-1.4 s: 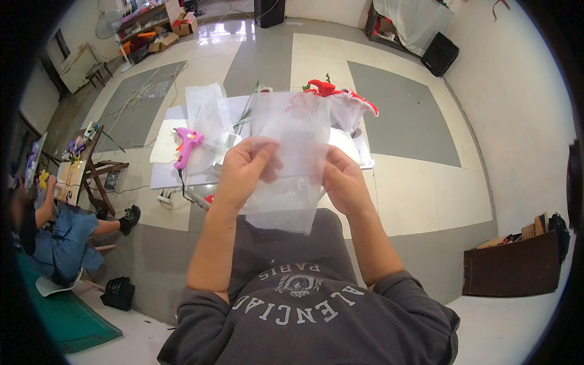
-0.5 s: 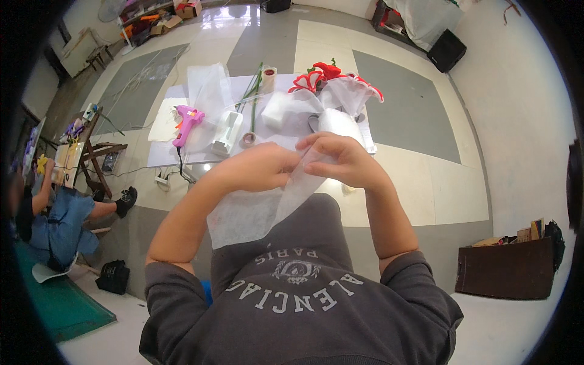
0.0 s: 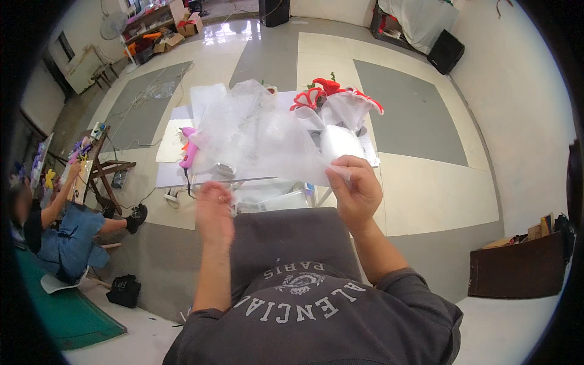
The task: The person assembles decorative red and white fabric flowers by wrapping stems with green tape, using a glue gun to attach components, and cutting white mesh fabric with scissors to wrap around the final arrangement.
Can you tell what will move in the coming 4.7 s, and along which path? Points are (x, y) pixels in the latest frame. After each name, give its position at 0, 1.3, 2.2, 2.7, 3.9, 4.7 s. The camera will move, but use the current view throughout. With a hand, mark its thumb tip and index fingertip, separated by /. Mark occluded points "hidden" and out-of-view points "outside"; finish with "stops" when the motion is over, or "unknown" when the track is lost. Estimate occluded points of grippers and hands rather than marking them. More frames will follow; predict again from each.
sheer white mesh sheet: (260, 137) (283, 175) (285, 185) (293, 180) (368, 103) (361, 104)
red and white flower bouquet on foam base: (338, 114) (338, 114) (338, 114) (338, 114) (335, 117) (334, 86)
left hand: (210, 191)/(210, 177) (276, 180)/(277, 166) (275, 193)/(269, 173) (291, 195)/(283, 176) (339, 134)/(332, 138) (346, 133)/(338, 121)
right hand: (327, 174)/(334, 169) (329, 163)/(327, 157) (297, 196)/(303, 180) (304, 198)/(304, 184) (363, 104)/(354, 103) (356, 114)/(360, 117)

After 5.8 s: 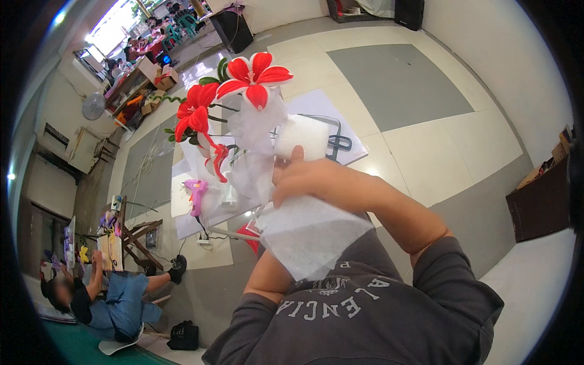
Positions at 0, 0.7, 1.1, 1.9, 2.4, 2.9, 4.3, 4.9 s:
sheer white mesh sheet: (306, 233) (247, 173) (251, 169) (225, 178) (226, 158) (225, 157) (226, 153) (357, 129)
red and white flower bouquet on foam base: (251, 123) (236, 126) (233, 130) (238, 129) (238, 133) (237, 135) (243, 139) (269, 132)
left hand: (294, 159)/(288, 146) (295, 165)/(290, 152) (293, 168)/(289, 154) (294, 175)/(290, 160) (294, 176)/(290, 162) (296, 176)/(291, 162) (298, 176)/(292, 163) (298, 169)/(284, 158)
right hand: (298, 205)/(283, 203) (260, 155)/(264, 142) (260, 151)/(261, 140) (248, 165)/(245, 159) (236, 182)/(238, 152) (238, 181)/(236, 154) (245, 185)/(232, 173) (353, 159)/(363, 134)

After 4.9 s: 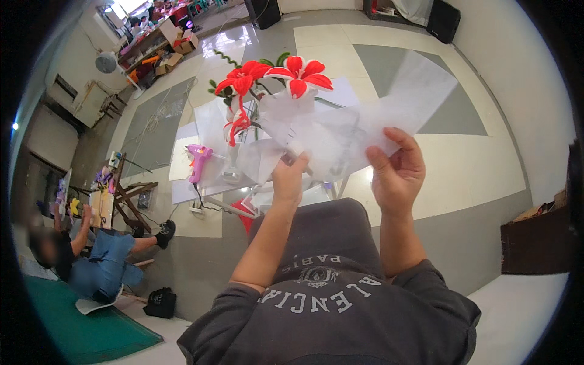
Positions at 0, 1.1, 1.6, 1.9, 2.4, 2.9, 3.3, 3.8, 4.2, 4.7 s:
sheer white mesh sheet: (379, 123) (374, 123) (352, 127) (368, 124) (365, 117) (275, 108) (261, 117) (261, 136) (250, 147) (225, 135)
red and white flower bouquet on foam base: (285, 109) (292, 118) (304, 120) (307, 118) (312, 113) stops
folded white mesh sheet: (213, 120) (213, 120) (213, 120) (213, 120) (213, 120) (224, 124) (225, 121) (211, 107) (193, 97) (149, 99)
left hand: (307, 153)/(294, 139) (308, 141)/(302, 137) (307, 135)/(299, 132) (304, 134)/(291, 133) (279, 149)/(263, 140) (214, 126)/(199, 128) (211, 129)/(205, 130) (202, 120)/(201, 124) (182, 108)/(184, 111) (139, 115)/(141, 111)
right hand: (369, 153)/(384, 129) (373, 142)/(381, 122) (355, 140)/(360, 121) (369, 131)/(374, 114) (368, 128)/(371, 111) (274, 120)/(269, 107) (260, 127)/(253, 117) (240, 120)/(235, 107) (236, 135)/(237, 128) (215, 117)/(219, 108)

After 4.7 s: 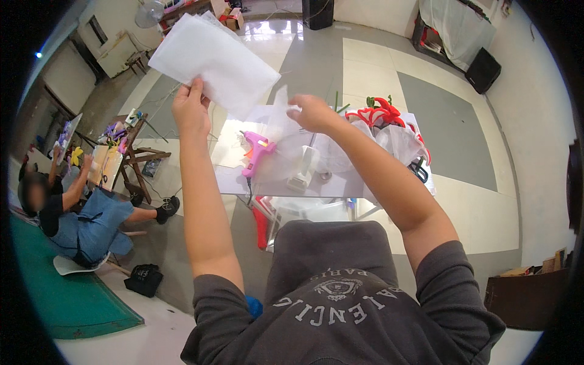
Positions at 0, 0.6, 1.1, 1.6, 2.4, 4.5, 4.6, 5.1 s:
sheer white mesh sheet: (283, 132) (311, 147) stops
folded white mesh sheet: (214, 64) (265, 93) (260, 127) (304, 187) (331, 234) (391, 230) (392, 229) (405, 260)
blue-handled scissors: (417, 169) (417, 169) (417, 169) (417, 169) (417, 169) (464, 235) (464, 239) (434, 248)
left hand: (199, 78)/(200, 75) (225, 96)/(217, 93) (220, 174)/(214, 147) (267, 212)/(262, 178) (305, 267)/(310, 263) (368, 229)/(371, 228) (372, 229)/(375, 228) (399, 258)/(411, 245)
right hand: (287, 111)/(289, 103) (313, 102)/(305, 90) (335, 103)/(329, 98) (339, 140)/(328, 126) (391, 242)/(386, 236) (463, 251)/(453, 241) (459, 258)/(451, 246) (408, 263)/(418, 250)

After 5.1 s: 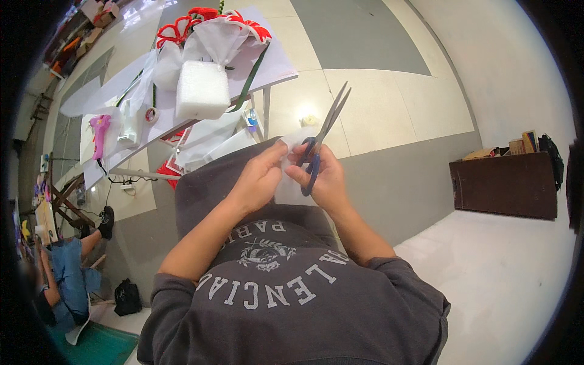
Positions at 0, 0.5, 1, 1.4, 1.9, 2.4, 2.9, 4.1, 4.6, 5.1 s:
folded white mesh sheet: (292, 169) (280, 174) (279, 160) (285, 162) (277, 169) (241, 182) (140, 235) (184, 218) (189, 190) (203, 192)
blue-handled scissors: (319, 141) (314, 141) (322, 143) (317, 136) (312, 136) (294, 144) (224, 213) (212, 181) (218, 179) (216, 190)
left hand: (278, 169)/(291, 147) (267, 179)/(279, 154) (261, 158)/(253, 155) (271, 156)/(253, 147) (266, 179)/(264, 169) (217, 185)/(225, 172) (132, 236)/(125, 231) (167, 226)/(162, 222) (162, 185)/(163, 186) (180, 181)/(173, 169)
right hand: (288, 172)/(301, 151) (291, 170)/(293, 155) (306, 155)/(305, 151) (303, 144)/(296, 138) (294, 147)/(297, 140) (280, 153)/(281, 155) (239, 233)/(232, 213) (215, 198)/(217, 193) (222, 199)/(225, 194) (230, 210)/(229, 202)

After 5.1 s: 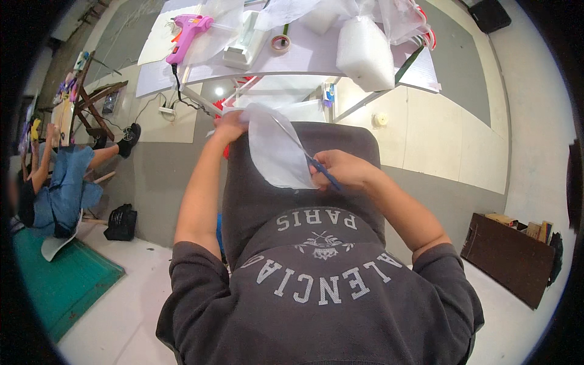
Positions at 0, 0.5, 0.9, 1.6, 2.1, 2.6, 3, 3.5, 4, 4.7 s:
folded white mesh sheet: (276, 149) (245, 165) (271, 173) (266, 161) stops
blue-handled scissors: (308, 157) (311, 152) (315, 150) (340, 142) (366, 189) (359, 181) (356, 180) (352, 177) (348, 170) (341, 169)
left hand: (245, 125)/(240, 110) (196, 157)/(199, 142) (240, 145)/(238, 128) (306, 180)/(299, 179) (307, 173)/(298, 176) (306, 175)/(300, 177) (306, 177)/(300, 179) (306, 181)/(303, 178) (305, 184)/(304, 178) (306, 189)/(304, 183)
right hand: (316, 184)/(316, 174) (313, 173)/(314, 164) (317, 172)/(318, 163) (334, 159)/(335, 163) (374, 194)/(371, 216) (370, 180)/(368, 209) (368, 179)/(365, 208) (361, 173)/(362, 201) (356, 166)/(366, 190) (348, 167)/(360, 187)

